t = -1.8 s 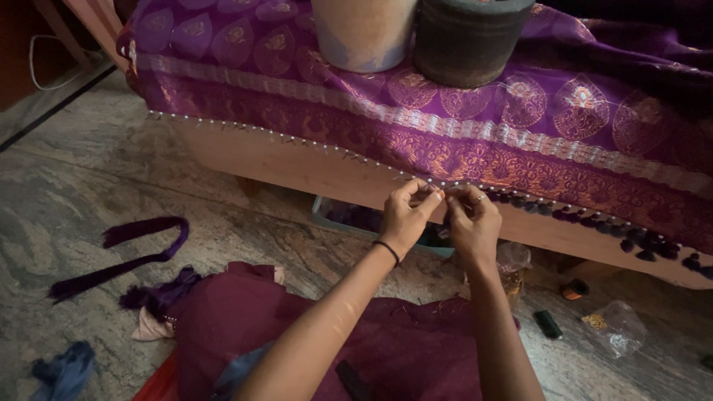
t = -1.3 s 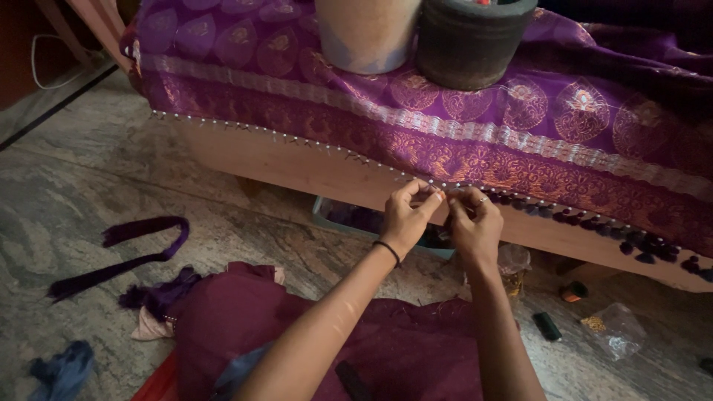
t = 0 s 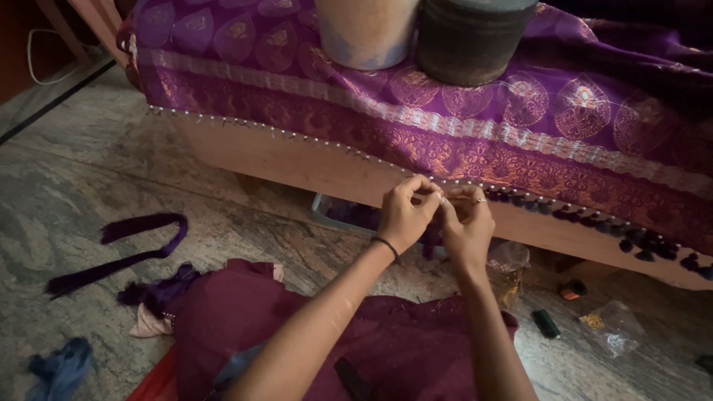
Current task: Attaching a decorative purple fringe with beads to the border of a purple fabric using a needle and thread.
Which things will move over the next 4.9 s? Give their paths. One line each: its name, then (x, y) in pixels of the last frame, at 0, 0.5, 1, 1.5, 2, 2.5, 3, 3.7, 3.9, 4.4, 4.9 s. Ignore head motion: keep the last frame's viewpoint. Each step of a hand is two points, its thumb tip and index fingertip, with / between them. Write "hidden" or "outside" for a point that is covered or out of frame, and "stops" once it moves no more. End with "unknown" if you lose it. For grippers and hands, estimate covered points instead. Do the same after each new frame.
purple thread tassel: (435, 232) (443, 204) (472, 224) (455, 240) (467, 240) (499, 232) (477, 243) (487, 247) (491, 247) (472, 245) (461, 232)
thin metal needle: hidden hidden hidden (446, 224) (462, 229) (470, 206) (461, 200) (497, 205) (501, 205) (473, 195) (477, 198)
left hand: (439, 191)/(436, 192) (457, 196)/(452, 182) (473, 196)/(480, 178) (447, 232)/(438, 213) (464, 194)/(455, 191) (450, 189)/(448, 192) (449, 195)/(449, 194) (440, 177)/(445, 168) (447, 174)/(454, 166) (441, 169)/(436, 170) (437, 175)/(441, 177)
right hand: (446, 199)/(450, 194) (465, 185)/(459, 184) (493, 171)/(491, 175) (464, 214)/(463, 209) (474, 220)/(473, 212) (477, 212)/(477, 207) (470, 201)/(469, 199) (486, 197)/(485, 199) (491, 196)/(490, 198) (469, 195)/(469, 192) (458, 183)/(458, 184)

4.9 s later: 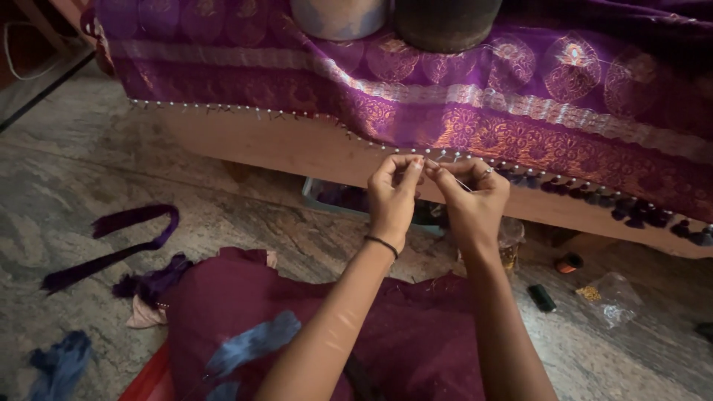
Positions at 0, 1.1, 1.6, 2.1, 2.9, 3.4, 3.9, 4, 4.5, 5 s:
purple thread tassel: (444, 218) (442, 219) (440, 224) (441, 214) (443, 201) (438, 201) (432, 198) (431, 198) (436, 193) (415, 183)
left hand: (418, 161)/(423, 162) (417, 162)/(422, 161) (421, 166)/(422, 165) (431, 178)/(428, 174) (429, 159)/(430, 166) (425, 171)/(424, 169) stops
right hand: (439, 168)/(439, 169) (436, 166)/(438, 171) (438, 168)/(439, 169) (435, 173)/(434, 166) (452, 179)/(450, 172) (449, 174)/(443, 166) (443, 173)/(439, 167) (443, 174)/(438, 169) (441, 173)/(436, 169) (435, 165)/(434, 156)

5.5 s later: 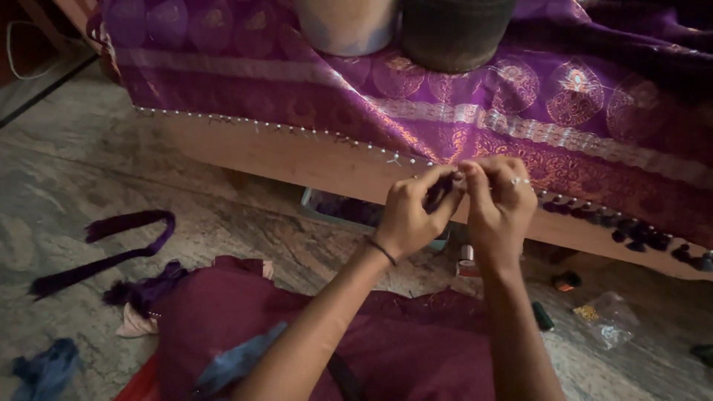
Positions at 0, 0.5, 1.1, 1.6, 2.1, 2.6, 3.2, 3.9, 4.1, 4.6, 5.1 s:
purple thread tassel: (438, 194) (446, 207) (435, 213) (435, 209) (444, 172) (447, 156) (444, 160) (432, 189) (427, 191) (441, 189) (435, 192)
thin metal needle: hidden hidden hidden hidden (470, 123) (481, 113) (501, 132) hidden hidden hidden hidden
left hand: (458, 188)/(462, 169) (447, 168)/(454, 170) (442, 168)/(455, 171) (441, 165)/(448, 173) (441, 166)/(450, 177) (439, 168)/(454, 175) (439, 170)/(442, 151) (428, 180)/(415, 185) (425, 185)/(412, 191) (421, 176)/(425, 176) (431, 175)/(431, 175)
right hand: (469, 169)/(465, 169) (463, 150)/(457, 148) (462, 147)/(456, 147) (466, 135)/(461, 135) (489, 95)/(481, 97) (493, 78)/(492, 81) (510, 99)/(510, 103) (447, 218)/(439, 222) (440, 174)/(429, 178) (441, 192)/(428, 198) (436, 194)/(424, 195)

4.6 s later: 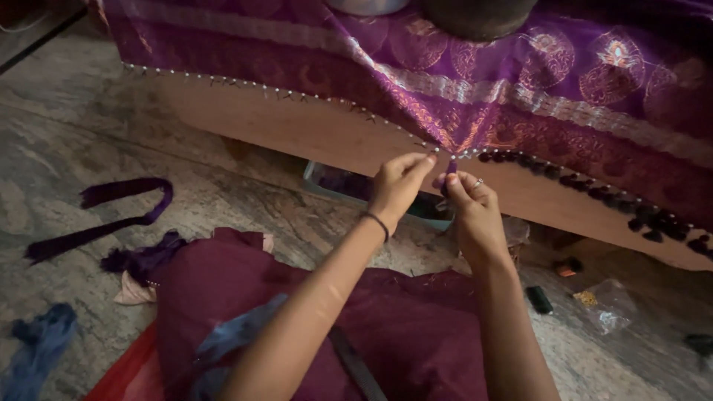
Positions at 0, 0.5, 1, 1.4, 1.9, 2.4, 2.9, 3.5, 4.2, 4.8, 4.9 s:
purple thread tassel: (450, 174) (444, 177) (445, 190) (444, 175) (451, 183) (446, 184) (438, 170) (439, 170) (439, 174) stops
thin metal needle: hidden hidden hidden hidden (453, 231) (442, 223) (432, 215) (430, 209) (427, 203) hidden hidden
black comb: (354, 365) (354, 365) (354, 365) (354, 365) (354, 365) (354, 365) (354, 365) (354, 365) (360, 363) (504, 182) (514, 177)
left hand: (430, 160)/(433, 161) (442, 159)/(441, 159) (441, 165)/(442, 171) (440, 148)/(452, 164) (446, 161)/(454, 165) (444, 163)/(454, 164) (437, 165)/(453, 168) (428, 159)/(435, 158) (445, 152)/(457, 161) stops
right hand: (450, 177)/(436, 182) (445, 178)/(432, 180) (443, 177)/(431, 176) (447, 176)/(434, 177) (458, 197)/(442, 205) (444, 211)/(432, 217) (457, 189)/(447, 189) (439, 172)/(426, 171) (351, 345)/(367, 335) (495, 181)/(475, 175) (499, 171)/(475, 165)

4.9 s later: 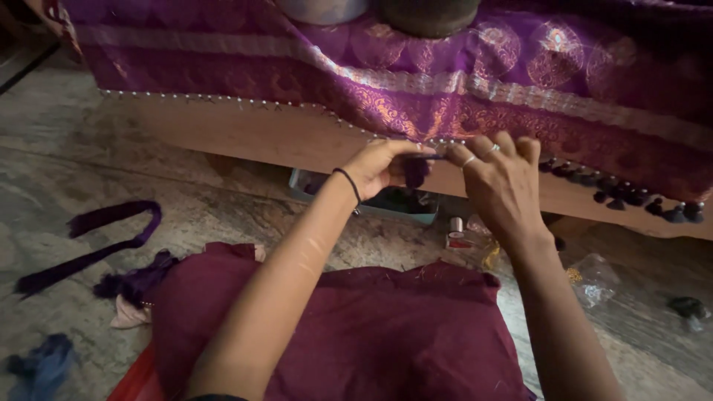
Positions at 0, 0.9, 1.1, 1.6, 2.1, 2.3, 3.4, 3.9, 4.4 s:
black comb: (451, 158) (471, 184) (480, 196) (460, 198) (421, 272) (355, 357) (355, 357) (355, 357) hidden
left hand: (419, 145)/(431, 152) (417, 148)/(427, 152) (418, 147)/(428, 153) (423, 154)/(433, 152) (423, 161)/(431, 166) (415, 174)/(422, 177) stops
right hand: (473, 158)/(450, 154) (467, 182)/(455, 179) (465, 198)/(463, 194) (461, 181)/(447, 174) (443, 260)/(436, 254) (432, 257)/(425, 248) (451, 243)/(451, 215) unknown

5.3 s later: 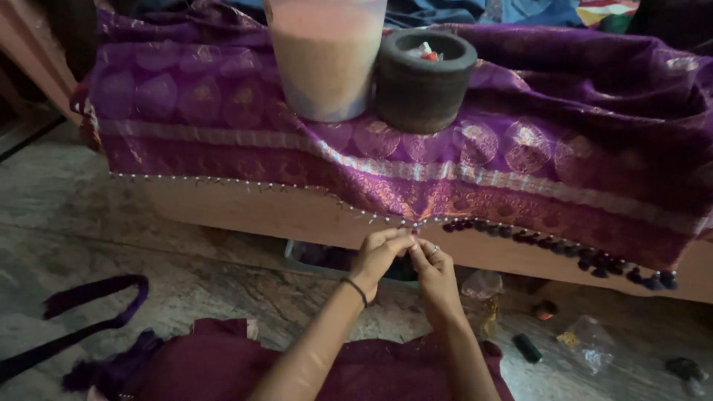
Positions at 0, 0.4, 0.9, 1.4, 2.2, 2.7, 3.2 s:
left hand: (409, 238)/(415, 234) (414, 234)/(420, 234) (424, 247)/(427, 250) (426, 253)/(419, 244) (420, 238)/(422, 238) (426, 239)/(424, 235) (422, 246)/(421, 238)
right hand: (412, 245)/(400, 244) (415, 248)/(410, 235) (313, 135)/(321, 124) (334, 137)/(339, 126) (302, 117)/(309, 101) (309, 126)/(315, 109) (316, 142)/(314, 137)

